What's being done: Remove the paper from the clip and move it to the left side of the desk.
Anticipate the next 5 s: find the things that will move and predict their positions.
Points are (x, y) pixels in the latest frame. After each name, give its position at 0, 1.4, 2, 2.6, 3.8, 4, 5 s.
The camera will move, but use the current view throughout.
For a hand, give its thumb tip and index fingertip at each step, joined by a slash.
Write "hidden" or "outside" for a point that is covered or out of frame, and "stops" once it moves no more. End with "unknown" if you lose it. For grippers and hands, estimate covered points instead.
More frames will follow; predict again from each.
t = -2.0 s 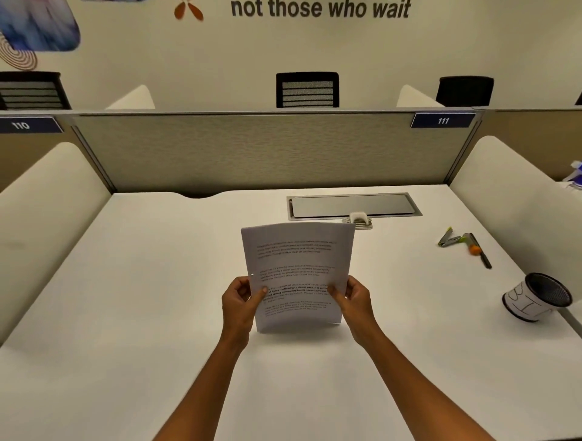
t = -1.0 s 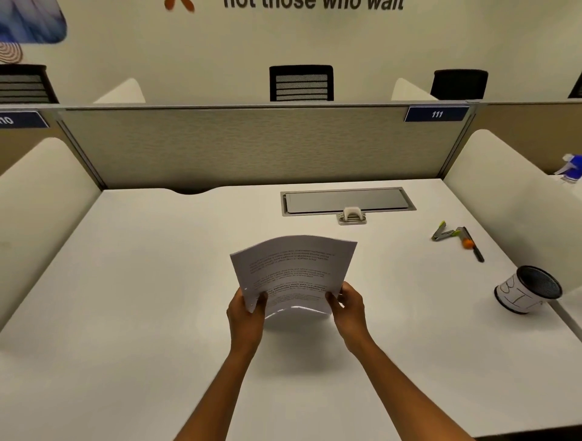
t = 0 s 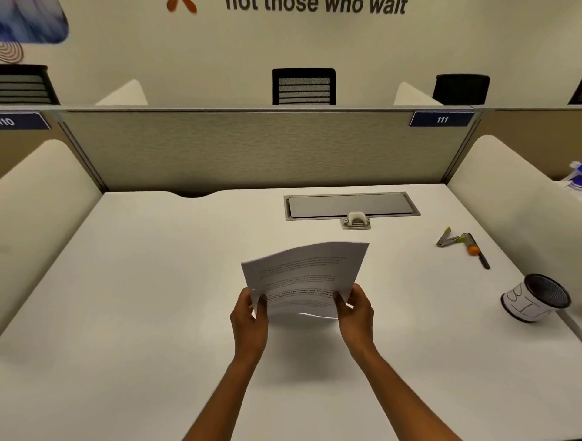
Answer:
printed white paper sheets: (303, 281) (297, 238) (278, 260) (243, 257) (124, 236) (121, 234) (118, 227)
left hand: (264, 295)/(265, 287) (269, 268)/(273, 273) (250, 286)/(254, 286) (199, 292)/(204, 271) (70, 264)/(76, 253) (68, 261)/(79, 252) (81, 245)/(73, 247)
right hand: (336, 293)/(338, 286) (348, 259)/(345, 259) (324, 274)/(322, 269) (277, 277)/(280, 273) (126, 254)/(152, 235) (119, 266)/(148, 234) (121, 256)/(135, 242)

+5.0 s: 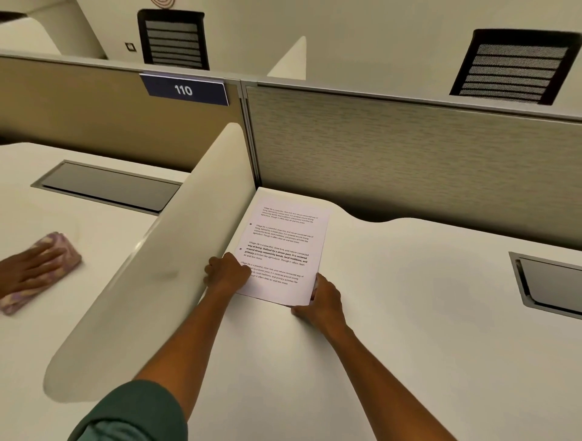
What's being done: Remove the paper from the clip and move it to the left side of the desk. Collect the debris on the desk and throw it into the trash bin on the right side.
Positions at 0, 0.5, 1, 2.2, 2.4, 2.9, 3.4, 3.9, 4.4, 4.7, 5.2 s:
left hand: (242, 268)/(231, 264) (240, 263)/(219, 253) (297, 279)/(270, 247) outside outside/(564, 435) outside outside outside outside outside outside
right hand: (292, 307)/(306, 285) (288, 306)/(319, 278) (350, 301)/(383, 262) outside outside outside outside outside outside outside outside

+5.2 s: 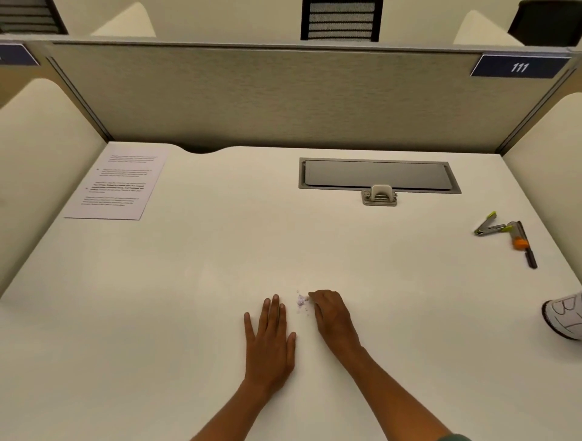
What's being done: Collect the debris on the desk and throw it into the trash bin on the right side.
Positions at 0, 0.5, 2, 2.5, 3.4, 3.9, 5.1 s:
left hand: (290, 337)/(280, 311) (288, 312)/(285, 283) (274, 298)/(273, 272) (263, 297)/(266, 268) (419, 285)/(417, 251) (554, 304)/(550, 265) (538, 292)/(531, 253)
right hand: (320, 304)/(312, 295) (312, 310)/(315, 293) (306, 343)/(298, 329) (310, 306)/(306, 301) (457, 286)/(461, 276) outside (567, 285)/outside

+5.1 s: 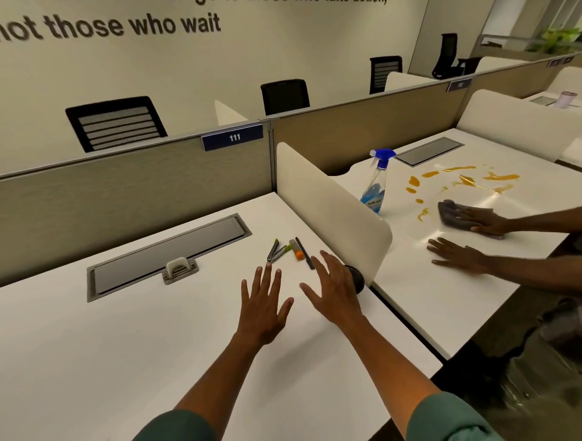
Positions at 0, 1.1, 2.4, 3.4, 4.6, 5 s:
left hand: (289, 297)/(276, 269) (51, 434)/(40, 396) outside outside/(39, 440) (283, 314)/(273, 283) (304, 300)/(294, 272)
right hand: (301, 282)/(314, 257) (94, 410)/(117, 352) outside (124, 436)/(116, 435) (328, 281)/(323, 279) (348, 272)/(343, 271)

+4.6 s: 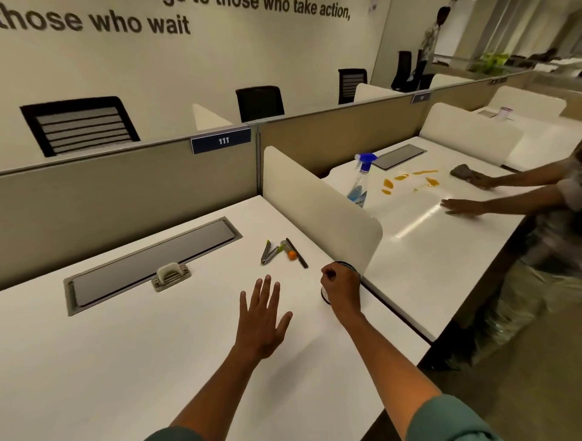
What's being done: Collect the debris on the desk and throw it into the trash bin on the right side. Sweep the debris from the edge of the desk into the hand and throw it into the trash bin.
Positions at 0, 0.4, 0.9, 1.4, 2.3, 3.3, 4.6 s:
left hand: (288, 311)/(275, 282) (305, 297)/(293, 270) (309, 293)/(296, 268) (305, 293)/(291, 267) (277, 306)/(265, 277) outside/(42, 420) outside
right hand: (328, 277)/(324, 274) (343, 268)/(338, 267) (345, 270)/(339, 271) (344, 269)/(339, 270) (304, 285)/(315, 265) (108, 414)/(128, 354) outside

